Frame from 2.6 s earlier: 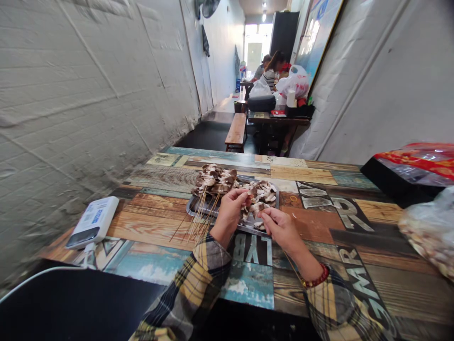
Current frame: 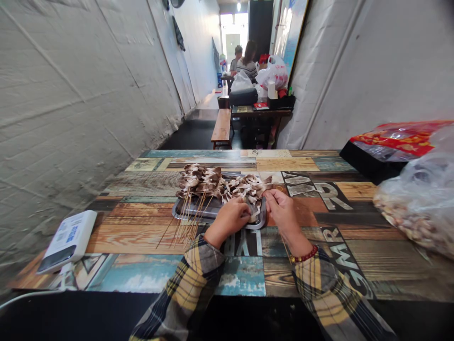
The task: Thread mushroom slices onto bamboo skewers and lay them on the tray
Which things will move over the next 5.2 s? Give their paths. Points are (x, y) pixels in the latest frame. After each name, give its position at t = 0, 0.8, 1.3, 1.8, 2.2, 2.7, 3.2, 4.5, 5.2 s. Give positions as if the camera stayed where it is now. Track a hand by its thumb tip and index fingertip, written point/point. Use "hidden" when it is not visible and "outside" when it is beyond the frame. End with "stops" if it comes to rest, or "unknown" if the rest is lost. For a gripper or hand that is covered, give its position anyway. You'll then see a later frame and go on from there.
bamboo skewer with mushroom slices: (265, 193) (263, 194) (252, 201) (244, 212) (246, 210) (245, 210) (246, 209) (269, 193) (259, 198)
brown and white mushroom slice: (253, 211) (248, 208) (231, 193) (227, 196) (230, 196) (231, 196) (234, 197) hidden hidden
brown and white mushroom slice: hidden hidden hidden hidden hidden hidden hidden (249, 203) (240, 194)
left hand: (249, 217)/(251, 218) (242, 209)/(247, 209) (233, 193)/(230, 187) (227, 189)/(224, 189) (230, 190)/(226, 190) (230, 190)/(227, 191) (234, 192)/(232, 193) (250, 202)/(249, 205) (240, 194)/(238, 195)
right hand: (265, 192)/(262, 198) (263, 193)/(261, 200) (254, 203)/(253, 211) (245, 213)/(246, 223) (246, 211)/(246, 220) (246, 211)/(246, 220) (247, 210)/(247, 218) (268, 192)/(265, 198) (258, 198)/(257, 206)

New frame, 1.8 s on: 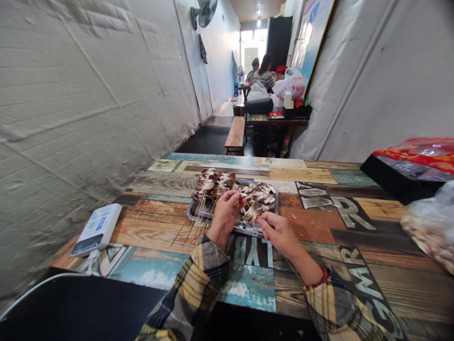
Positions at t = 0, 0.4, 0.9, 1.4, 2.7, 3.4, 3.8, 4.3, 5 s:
bamboo skewer with mushroom slices: (257, 219) (259, 217) (258, 217) (259, 216) (284, 201) (273, 206) (265, 212) (264, 212) (261, 216)
brown and white mushroom slice: hidden hidden hidden hidden (262, 209) (254, 200) (245, 196) stops
left hand: (242, 194)/(238, 194) (245, 196)/(241, 195) (245, 196)/(241, 195) (249, 198)/(246, 198) (264, 209)/(263, 212) (255, 200)/(252, 201) (249, 198)/(247, 191) (247, 196)/(245, 193) (247, 195)/(241, 188)
right hand: (258, 220)/(258, 230) (260, 218)/(259, 227) (260, 217)/(259, 227) (261, 217)/(260, 225) (283, 200)/(279, 207) (273, 206)/(271, 213) (266, 212)/(266, 222) (265, 213)/(264, 224) (261, 216)/(263, 228)

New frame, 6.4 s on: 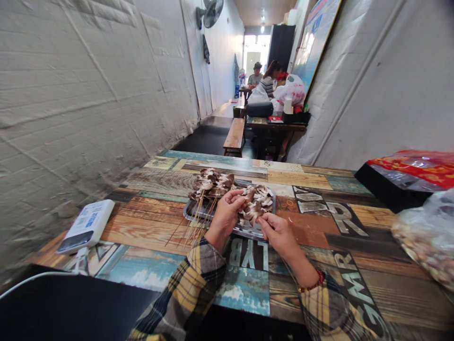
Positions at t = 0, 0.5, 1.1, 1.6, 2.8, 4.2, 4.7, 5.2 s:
bamboo skewer with mushroom slices: (258, 218) (257, 219) (259, 217) (257, 219) (280, 206) (272, 209) (258, 220) (258, 219)
brown and white mushroom slice: (248, 196) (249, 199) (254, 205) (251, 207) hidden hidden hidden hidden
brown and white mushroom slice: hidden hidden hidden hidden (258, 209) (251, 203) (243, 199) (243, 198)
left hand: (247, 198)/(243, 193) (249, 201)/(247, 195) (252, 201)/(253, 205) (251, 201)/(249, 207) (256, 216)/(261, 212) (252, 206)/(252, 205) (243, 196)/(240, 195) (244, 197)/(239, 195)
right hand: (259, 220)/(259, 230) (259, 220)/(259, 230) (259, 218)/(258, 227) (259, 220)/(256, 227) (279, 205)/(276, 214) (272, 210)/(270, 218) (259, 220)/(259, 231) (259, 220)/(258, 231)

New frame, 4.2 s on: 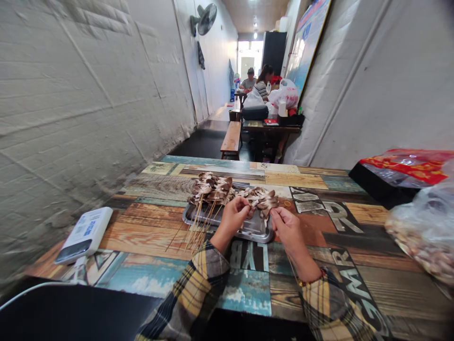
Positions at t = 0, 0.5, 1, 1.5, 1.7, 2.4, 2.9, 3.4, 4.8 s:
bamboo skewer with mushroom slices: (271, 210) (258, 222) (257, 221) (257, 222) (258, 221) (258, 220) (256, 220) (258, 221) (275, 209)
brown and white mushroom slice: (250, 206) (242, 201) (242, 201) (242, 201) (244, 202) (249, 205) (248, 207) (251, 211) hidden
left hand: (251, 208)/(251, 207) (242, 199)/(239, 198) (243, 200)/(238, 197) (244, 200)/(238, 195) (245, 201)/(239, 194) (248, 201)/(250, 204) (249, 202)/(247, 208) (254, 205)/(251, 211) (253, 212)/(253, 214)
right hand: (271, 211)/(269, 219) (258, 222)/(259, 232) (258, 222)/(258, 232) (258, 222)/(258, 232) (258, 222)/(260, 232) (258, 220)/(259, 231) (257, 223)/(255, 230) (259, 223)/(257, 231) (275, 209)/(273, 218)

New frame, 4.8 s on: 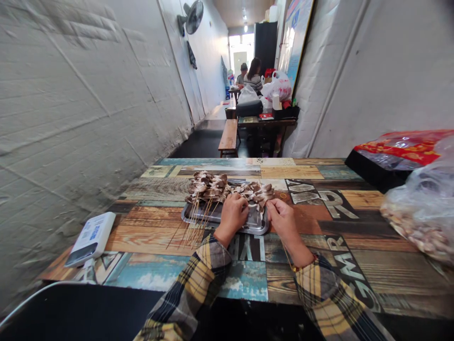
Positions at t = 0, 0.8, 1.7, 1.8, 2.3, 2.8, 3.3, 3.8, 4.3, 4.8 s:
bamboo skewer with mushroom slices: (268, 202) (258, 209) (258, 210) (258, 210) (257, 210) (258, 210) (256, 211) stops
brown and white mushroom slice: (248, 201) (239, 196) stops
left hand: (249, 206)/(249, 209) (238, 194)/(234, 194) (236, 193)/(240, 193) (235, 193)/(241, 194) (239, 195)/(240, 195) (238, 194)/(235, 198) (237, 194)/(236, 194) (235, 193)/(233, 194) (237, 194)/(235, 195) (239, 196)/(238, 196)
right hand: (267, 202)/(266, 211) (258, 210)/(260, 220) (257, 211)/(259, 221) (257, 211)/(259, 221) (257, 211)/(259, 222) (258, 211)/(259, 220) (257, 212)/(258, 222) (254, 216)/(254, 225) stops

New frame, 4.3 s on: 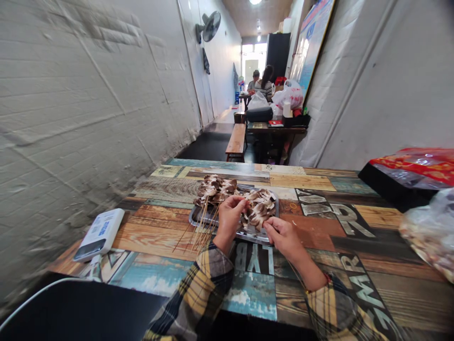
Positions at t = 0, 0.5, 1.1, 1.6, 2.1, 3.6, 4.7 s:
bamboo skewer with mushroom slices: (264, 223) (265, 222) (266, 221) (263, 222) (264, 222) (285, 208) (274, 214)
brown and white mushroom slice: hidden hidden hidden hidden hidden (263, 199) (251, 204)
left hand: (248, 200)/(246, 201) (250, 202)/(248, 202) (253, 203)/(252, 204) (252, 202)/(251, 206) (255, 204)/(253, 208) (264, 201)/(264, 203) (252, 199)/(253, 202)
right hand: (264, 223)/(264, 234) (264, 223)/(265, 234) (265, 221)/(266, 232) (264, 224)/(263, 233) (264, 223)/(265, 234) (286, 207)/(281, 214) (273, 214)/(272, 222)

